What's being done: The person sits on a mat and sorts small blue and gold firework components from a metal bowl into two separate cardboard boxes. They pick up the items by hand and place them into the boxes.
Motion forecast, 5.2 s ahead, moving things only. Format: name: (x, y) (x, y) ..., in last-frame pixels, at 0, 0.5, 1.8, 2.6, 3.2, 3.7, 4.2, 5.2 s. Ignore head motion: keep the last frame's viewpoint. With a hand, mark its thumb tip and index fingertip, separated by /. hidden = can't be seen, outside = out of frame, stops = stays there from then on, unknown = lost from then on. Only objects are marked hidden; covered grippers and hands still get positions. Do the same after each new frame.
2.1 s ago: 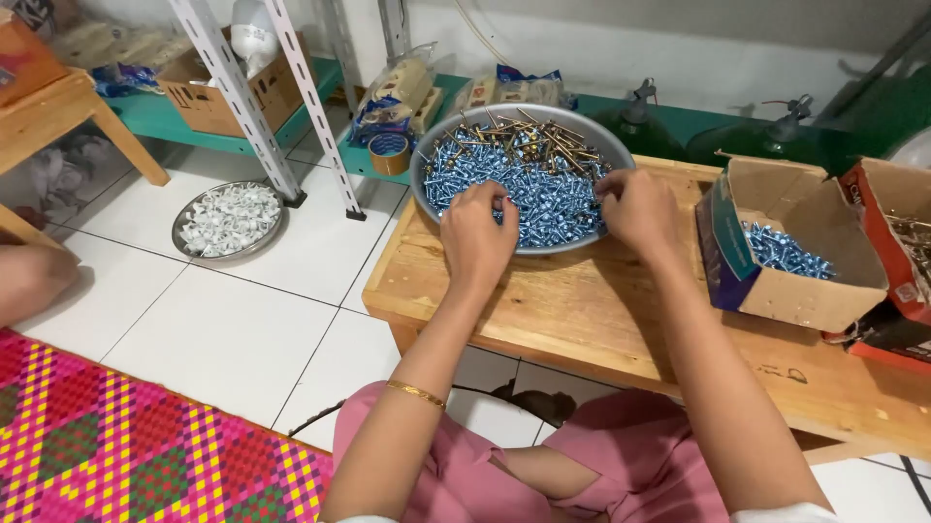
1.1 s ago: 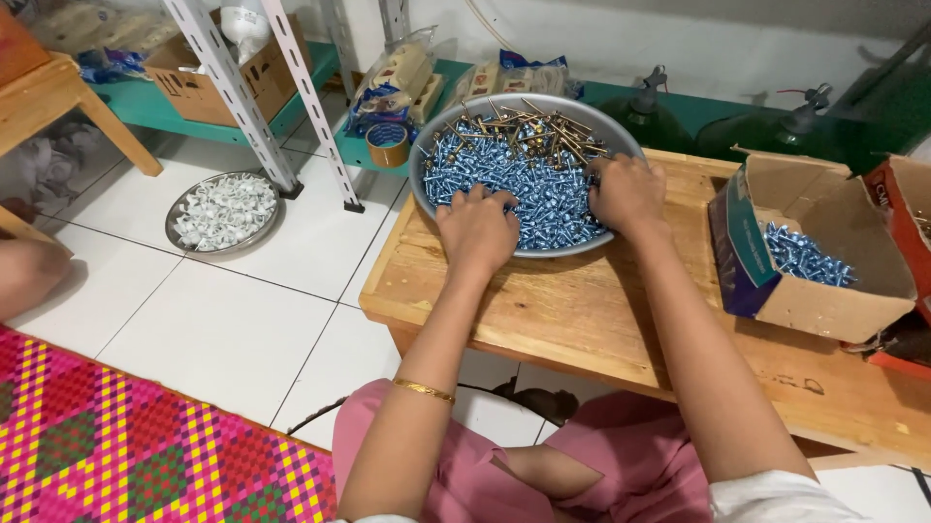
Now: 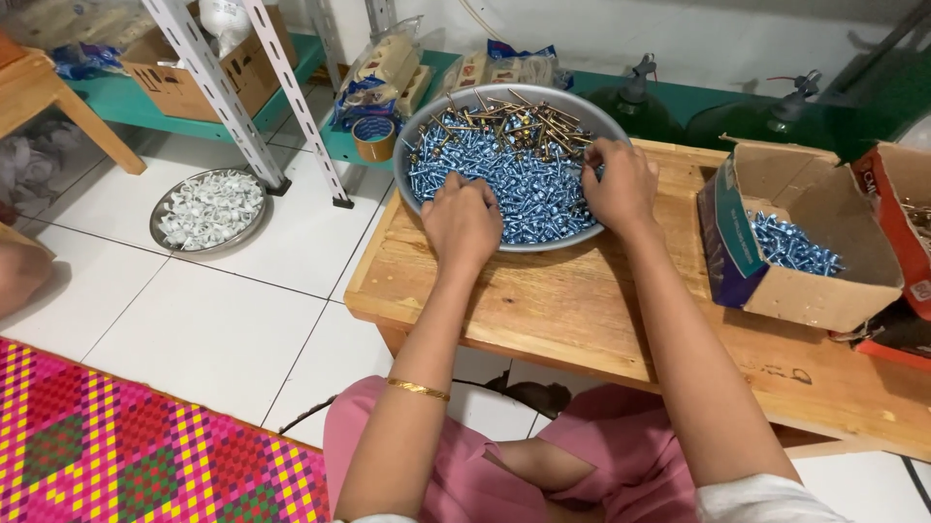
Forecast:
small blue firework component: hidden (480, 185) (495, 193) (684, 193) (857, 228) hidden hidden hidden
gold firework stick: hidden (568, 166) (524, 191) (751, 165) outside outside hidden hidden
left hand: (490, 212)/(492, 211) (478, 192)/(483, 189) (493, 203)/(493, 196) (684, 205)/(682, 194) (840, 230)/(844, 220) (794, 227)/(787, 237) (833, 222)/(834, 219) (632, 192)/(636, 178)
right hand: (591, 172)/(587, 165) (565, 169)/(558, 160) (542, 203)/(531, 194) (750, 187)/(754, 172) outside outside outside (756, 204)/(779, 156)

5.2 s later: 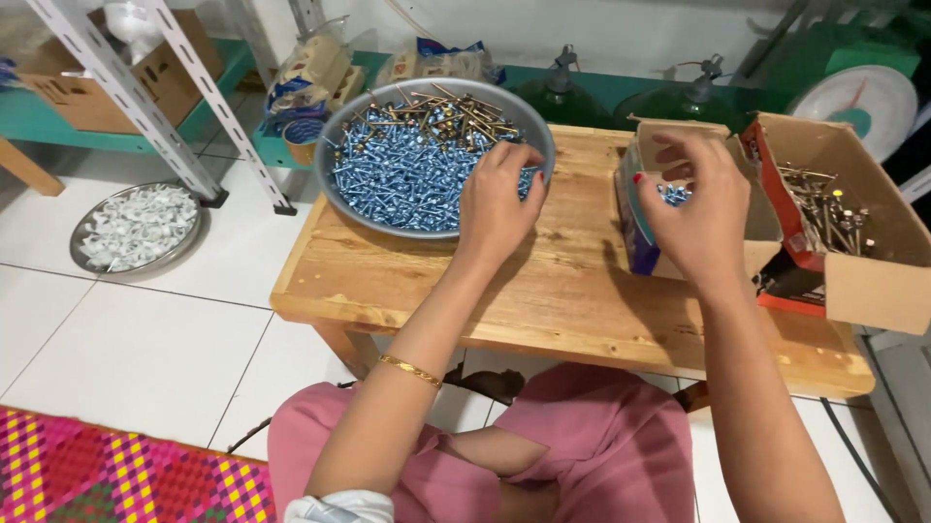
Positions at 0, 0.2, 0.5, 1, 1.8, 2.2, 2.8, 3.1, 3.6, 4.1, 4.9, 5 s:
gold firework stick: hidden hidden hidden hidden hidden (479, 151) (449, 176) (454, 188) (485, 182) (475, 188) (486, 180) (487, 180)
left hand: (538, 179)/(540, 166) (492, 179)/(490, 152) (428, 186)/(424, 152) (409, 191)/(406, 165) (408, 201)/(421, 188) (411, 201)/(414, 187) (408, 204)/(413, 191) (407, 200)/(412, 192) stops
right hand: (644, 181)/(656, 136) (571, 187)/(572, 153) (506, 201)/(504, 178) (481, 184)/(470, 169) (478, 175)/(467, 155) (477, 160)/(482, 155) (470, 187)/(472, 179) (477, 187)/(468, 182) (486, 182)/(491, 153) (467, 187)/(468, 168) (487, 182)/(488, 143) (493, 186)/(493, 138)

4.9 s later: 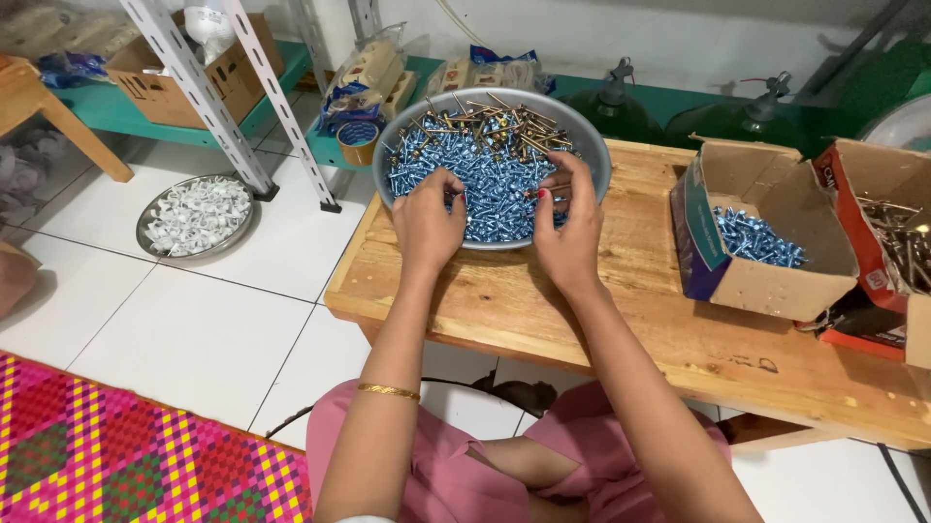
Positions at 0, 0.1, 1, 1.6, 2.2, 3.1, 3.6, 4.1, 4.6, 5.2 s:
small blue firework component: (455, 192) (457, 191) (461, 179) (604, 187) (840, 220) hidden hidden hidden hidden hidden
gold firework stick: (545, 190) (547, 190) (503, 189) (642, 176) (896, 183) hidden hidden hidden hidden hidden
left hand: (457, 203)/(460, 194) (457, 202)/(460, 194) (460, 191)/(461, 180) (603, 197)/(605, 184) (823, 230)/(833, 218) (777, 242)/(779, 240) (795, 222)/(805, 217) (597, 198)/(599, 194) (477, 213)/(476, 203) (479, 218)/(481, 211)
right hand: (546, 192)/(552, 152) (552, 196)/(558, 148) (510, 201)/(509, 194) (644, 205)/(647, 200) (920, 221)/outside outside outside (699, 196)/(696, 194) (578, 206)/(564, 198) (555, 215)/(546, 207)

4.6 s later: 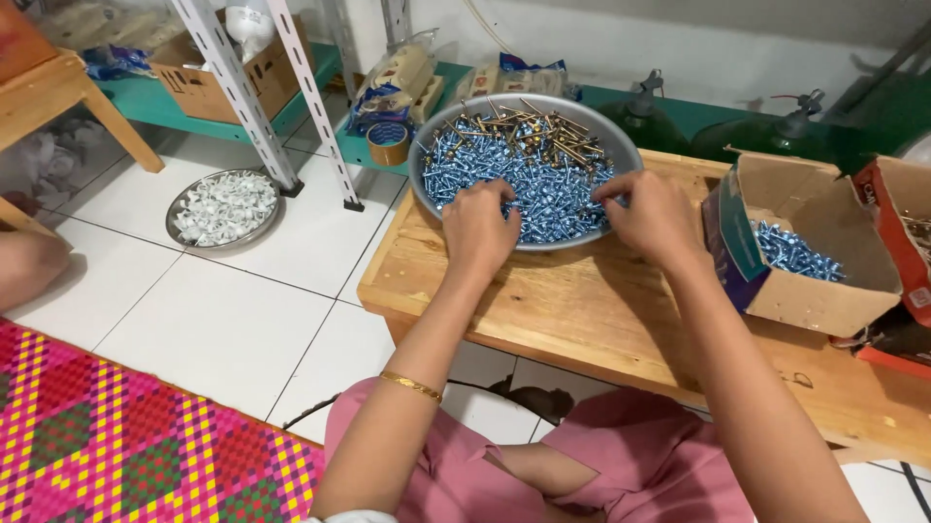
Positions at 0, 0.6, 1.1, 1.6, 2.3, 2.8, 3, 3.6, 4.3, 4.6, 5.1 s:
small blue firework component: hidden hidden hidden (516, 214) (515, 218) (515, 207) (513, 203) (516, 209) (535, 205) (605, 201) (818, 220)
gold firework stick: hidden hidden hidden (578, 210) (575, 193) (585, 181) (576, 193) (550, 206) (568, 200) (642, 200) (912, 216)
left hand: (511, 213)/(511, 203) (514, 218)/(515, 212) (515, 218)/(516, 210) (519, 220)/(518, 212) (516, 226)/(517, 223) (515, 213)/(521, 210) (515, 207)/(519, 205) (515, 216)/(513, 199) (535, 216)/(537, 199) (607, 216)/(607, 195) (811, 235)/(820, 204)
right hand: (614, 211)/(600, 202) (587, 219)/(578, 210) (589, 220)/(577, 206) (584, 214)/(575, 200) (589, 195)/(581, 180) (601, 175)/(591, 169) (588, 183)/(581, 174) (552, 226)/(549, 205) (566, 209)/(557, 203) (644, 195)/(639, 193) (929, 219)/(920, 223)

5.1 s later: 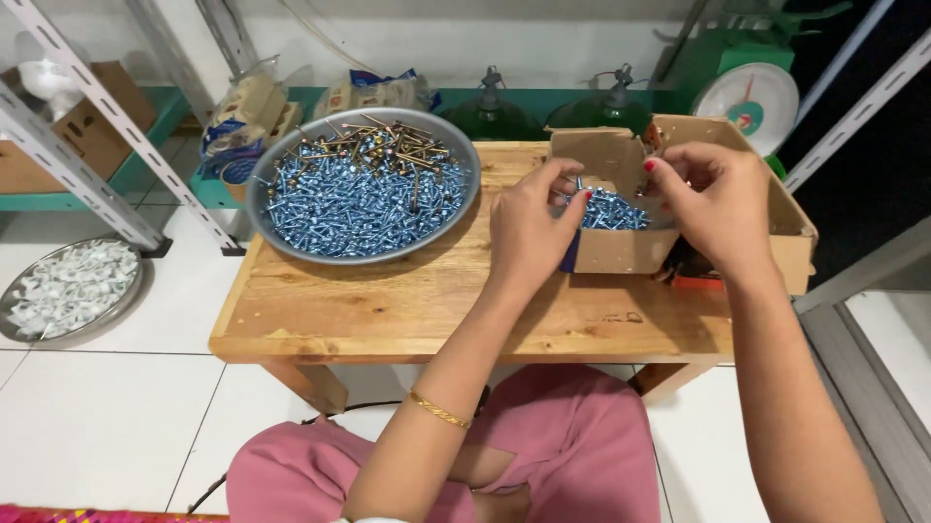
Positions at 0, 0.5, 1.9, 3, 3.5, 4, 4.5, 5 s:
gold firework stick: (647, 169) (703, 202) hidden hidden hidden hidden hidden hidden
small blue firework component: hidden hidden hidden hidden (361, 220) (350, 214) (337, 201) (359, 197)
gold firework stick: hidden hidden hidden hidden (399, 181) (368, 196) (369, 192) (400, 188)
left hand: (579, 199)/(578, 172) (603, 204)/(609, 213) (403, 199)/(400, 192) (367, 231)/(371, 225) (357, 229)/(364, 221) (345, 223)/(353, 211) (337, 209)/(338, 197) (360, 202)/(358, 191)
right hand: (657, 169)/(655, 172) (718, 209)/(722, 217) (498, 192)/(497, 185) (401, 201)/(382, 186) (404, 189)/(390, 168) (378, 211)/(363, 163) (374, 207)/(364, 182) (407, 206)/(402, 177)

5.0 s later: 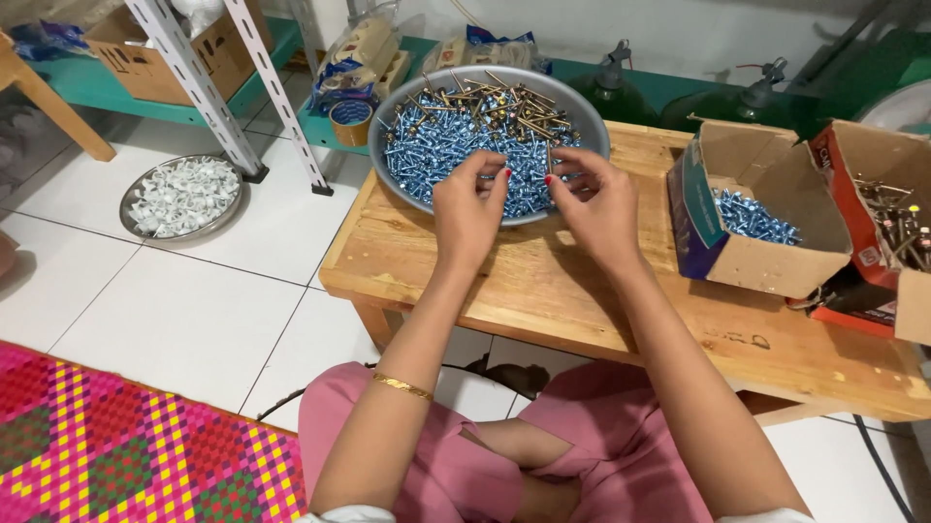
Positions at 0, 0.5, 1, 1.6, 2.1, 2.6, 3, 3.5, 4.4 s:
small blue firework component: (506, 167) (642, 170) (832, 185) hidden hidden hidden hidden hidden hidden
gold firework stick: (548, 164) (675, 171) outside outside hidden hidden hidden hidden hidden
left hand: (506, 172)/(507, 160) (642, 181)/(641, 169) (826, 200)/(826, 183) (814, 221)/(814, 221) (795, 236)/(788, 225) (837, 201)/(843, 199) (754, 168)/(756, 163) (557, 170)/(558, 166) (489, 195)/(491, 194)
right hand: (551, 184)/(554, 152) (675, 192)/(684, 159) outside outside outside outside (848, 171)/(844, 166) (636, 165)/(627, 155) (555, 192)/(543, 187)

